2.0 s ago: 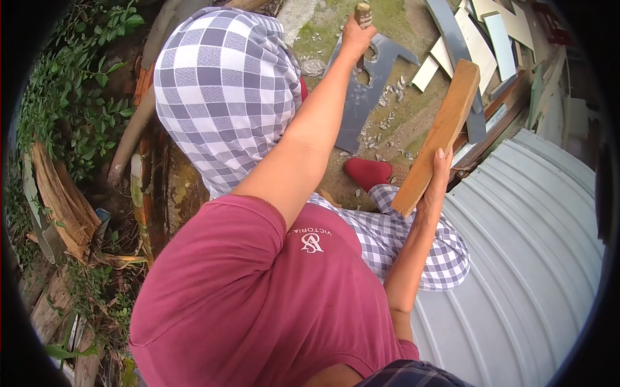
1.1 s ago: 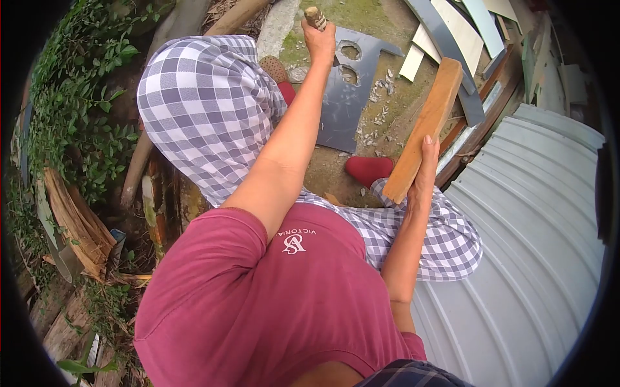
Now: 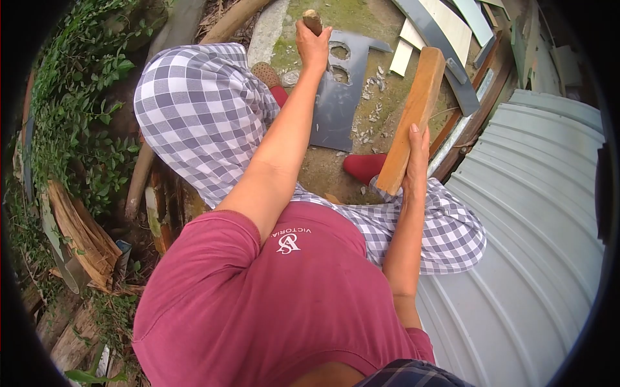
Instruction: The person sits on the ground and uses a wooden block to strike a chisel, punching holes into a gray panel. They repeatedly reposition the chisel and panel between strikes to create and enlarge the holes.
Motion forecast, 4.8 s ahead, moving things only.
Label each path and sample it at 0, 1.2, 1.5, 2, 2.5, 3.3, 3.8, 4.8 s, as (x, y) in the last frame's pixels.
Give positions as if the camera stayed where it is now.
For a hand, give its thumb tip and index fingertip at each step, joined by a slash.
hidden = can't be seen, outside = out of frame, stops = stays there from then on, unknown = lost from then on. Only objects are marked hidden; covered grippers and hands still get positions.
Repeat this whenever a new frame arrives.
wooden-handled chisel: (317, 36) (349, 44) (348, 43) (344, 42) (344, 46) (383, 91) (368, 82) (329, 50)
long wooden block: (415, 118) (382, 55) (437, 12) (432, 4) (410, 35) (437, 124) stops
left hand: (332, 28)/(308, 23) (370, 40)/(356, 29) (368, 37)/(352, 26) (359, 31)/(345, 24) (359, 36)/(343, 29) (409, 99)/(401, 82) (386, 89)/(377, 71) (343, 43)/(322, 35)
right hand: (414, 126)/(416, 118) (389, 56)/(412, 47) (418, 13)/(439, 9) (408, 9)/(426, 6) (406, 41)/(412, 37) (444, 129)/(429, 130) (443, 130)/(427, 127) (445, 131)/(437, 123)

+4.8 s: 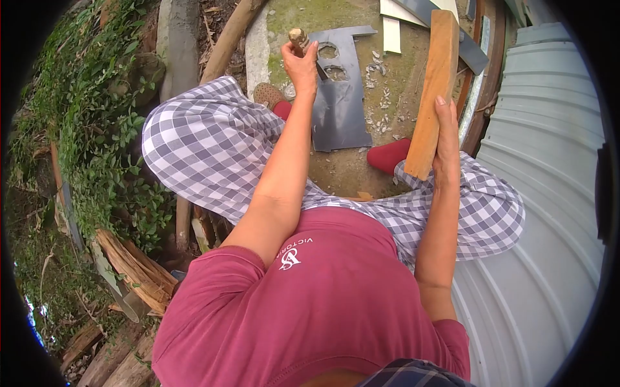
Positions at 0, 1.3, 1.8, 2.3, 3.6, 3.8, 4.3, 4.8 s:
long wooden block: (435, 93) (432, 94) (428, 93) (364, 39) (290, 30) (278, 23) (314, 29) (267, 24)
left hand: (317, 43)/(296, 42) (317, 49)/(299, 45) (313, 48)/(296, 43) (312, 53)/(295, 50) stops
right hand: (440, 97)/(435, 91) (438, 97)/(432, 92) (431, 98)/(431, 91) (334, 8)/outside (298, 49)/(301, 10) (284, 41)/(285, 5) (276, 33)/outside (274, 56)/(255, 4)

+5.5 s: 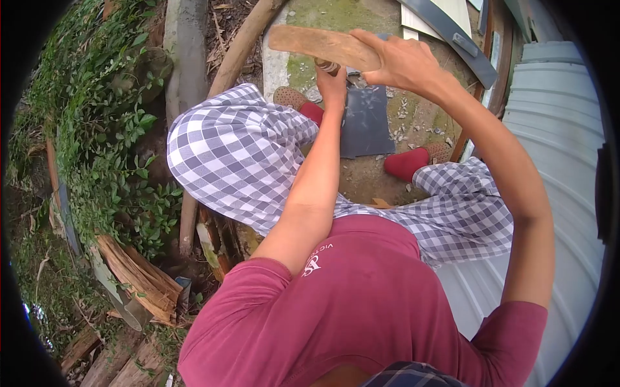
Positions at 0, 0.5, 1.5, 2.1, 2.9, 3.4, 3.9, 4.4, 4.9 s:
wooden-handled chisel: (330, 70) (325, 61) (333, 70) hidden hidden (335, 73) (314, 94) (327, 70) (343, 72)
long wooden block: (349, 52) (429, 55) (450, 69) (343, 67) (350, 73) (364, 37) (428, 62) (476, 99) (468, 99)
left hand: (344, 66)/(327, 58) (336, 53)/(320, 49) (345, 61)/(313, 59) (341, 59)/(328, 54) (346, 61)/(326, 54) (346, 67)/(323, 64) (321, 83)/(311, 86) (335, 62)/(317, 62) (355, 67)/(338, 61)
right hand: (370, 73)/(355, 28) (413, 53)/(437, 14) (428, 47)/(453, 9) (368, 90)/(351, 47) (361, 75)/(361, 51) (359, 66)/(353, 15) (417, 80)/(430, 34) (473, 105)/(487, 80) (463, 106)/(476, 79)

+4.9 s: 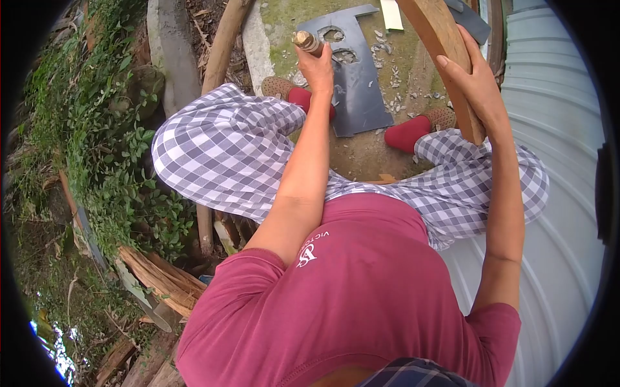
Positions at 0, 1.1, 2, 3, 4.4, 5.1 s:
wooden-handled chisel: (317, 50) hidden (308, 48) (310, 48) (314, 48) (324, 38)
long wooden block: (448, 50) (322, 46) (294, 20) (335, 32) (409, 43) (394, 33)
left hand: (328, 44)/(310, 41) (330, 46)/(309, 37) (326, 46)/(307, 38) (325, 44)/(308, 37) (325, 41)/(311, 38) (337, 38)/(321, 30)
right hand: (441, 58)/(454, 28) (341, 63)/(324, 16) (318, 58)/(307, 3) (353, 64)/(351, 18) (401, 58)/(417, 23) (384, 45)/(404, 9)

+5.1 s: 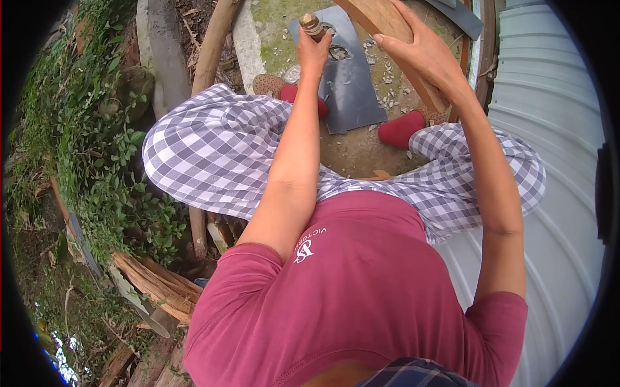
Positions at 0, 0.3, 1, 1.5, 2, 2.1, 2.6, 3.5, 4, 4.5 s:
wooden-handled chisel: (316, 34) (307, 31) (296, 50) (298, 51) (306, 48) (301, 44) (298, 50) (308, 39) (328, 34) (328, 35)
long wooden block: (389, 27) (392, 23) (413, 28) (403, 29) (370, 29) (386, 21) (424, 58) (428, 72) (421, 75) (415, 77)
left hand: (329, 33)/(312, 25) (318, 29)/(297, 24) (298, 39)/(277, 46) (306, 40)/(281, 47) (313, 38)/(287, 41) (310, 33)/(285, 37) (303, 41)/(275, 45) (321, 31)/(295, 32) (342, 29)/(321, 27) (344, 30)/(322, 27)
right hand: (380, 39)/(399, 3) outside (404, 37)/(420, 10) (393, 40)/(411, 8) (369, 52)/(374, 6) (376, 40)/outside (424, 75)/(435, 56) (430, 85)/(430, 68) unknown

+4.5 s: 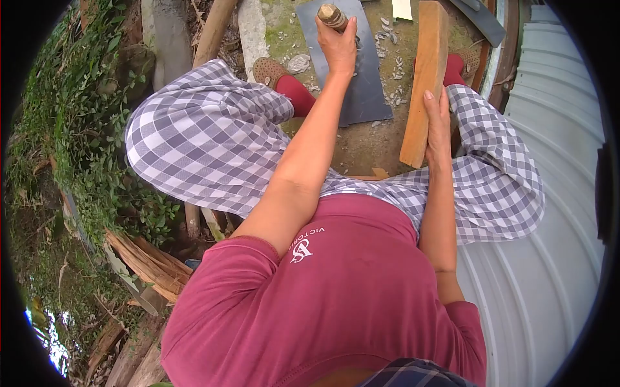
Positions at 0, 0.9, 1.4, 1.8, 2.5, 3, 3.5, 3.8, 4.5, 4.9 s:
wooden-handled chisel: (337, 24) (331, 16) (337, 20) (343, 17) (337, 19) (343, 15) (348, 10) (354, 8) (361, 3) (372, 8)
long wooden block: (427, 79) (397, 3) (415, 32) (440, 38) (357, 10) (351, 5) outside outside (430, 6) outside
left hand: (356, 21)/(332, 16) (348, 12)/(329, 12) (351, 16)/(332, 15) (356, 14)/(336, 12) (353, 9)/(335, 5) (361, 13)/(345, 8) (366, 8)/(352, 3) (368, 8)/(352, 3) (376, 7)/outside (387, 10)/outside
right hand: (429, 92)/(432, 81) (371, 12)/outside (353, 2)/outside outside (364, 31)/outside (368, 32)/outside (362, 0)/outside (366, 14)/outside outside (390, 7)/outside

